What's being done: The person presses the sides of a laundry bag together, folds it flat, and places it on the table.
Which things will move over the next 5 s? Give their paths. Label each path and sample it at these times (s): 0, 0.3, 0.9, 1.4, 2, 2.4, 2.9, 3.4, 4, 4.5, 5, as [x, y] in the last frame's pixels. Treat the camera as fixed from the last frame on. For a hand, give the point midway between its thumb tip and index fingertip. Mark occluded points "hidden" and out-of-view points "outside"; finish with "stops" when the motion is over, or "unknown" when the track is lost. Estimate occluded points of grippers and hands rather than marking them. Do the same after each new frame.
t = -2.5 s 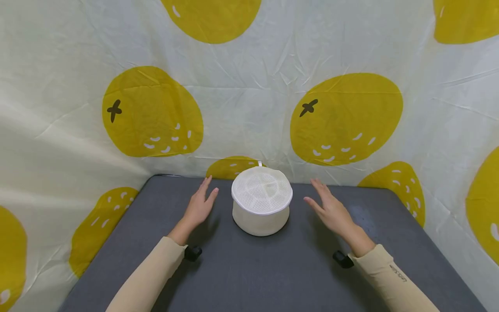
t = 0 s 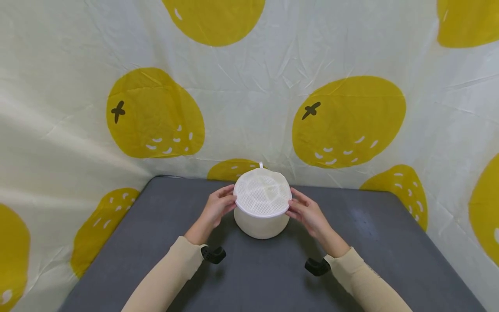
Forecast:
left hand: [241, 192] [241, 192] [241, 194] [241, 195] [241, 196] [241, 197] [242, 198] [241, 199] stops
right hand: [295, 195] [295, 196] [294, 197] [294, 200] [294, 202] [293, 203] [292, 205] [291, 206] stops

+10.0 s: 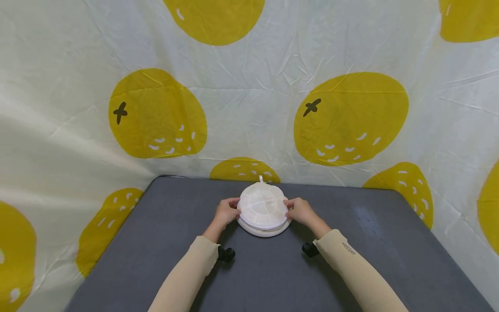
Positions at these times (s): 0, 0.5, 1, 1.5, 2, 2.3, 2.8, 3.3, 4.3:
left hand: [244, 207] [244, 203] [249, 199] [258, 198] [261, 200] [262, 202] stops
right hand: [291, 211] [290, 208] [286, 205] [276, 202] [271, 202] [271, 205] [270, 208] unknown

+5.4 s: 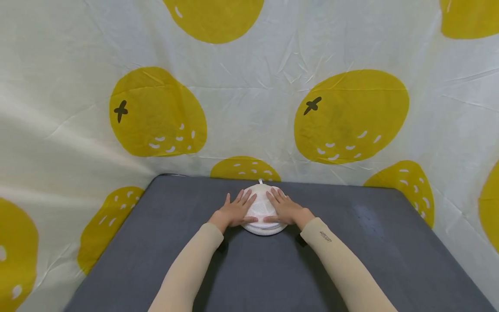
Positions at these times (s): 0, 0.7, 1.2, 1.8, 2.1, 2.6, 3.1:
right hand: [271, 206] [279, 210] [281, 210] [279, 212] [279, 209] [271, 201] [272, 203]

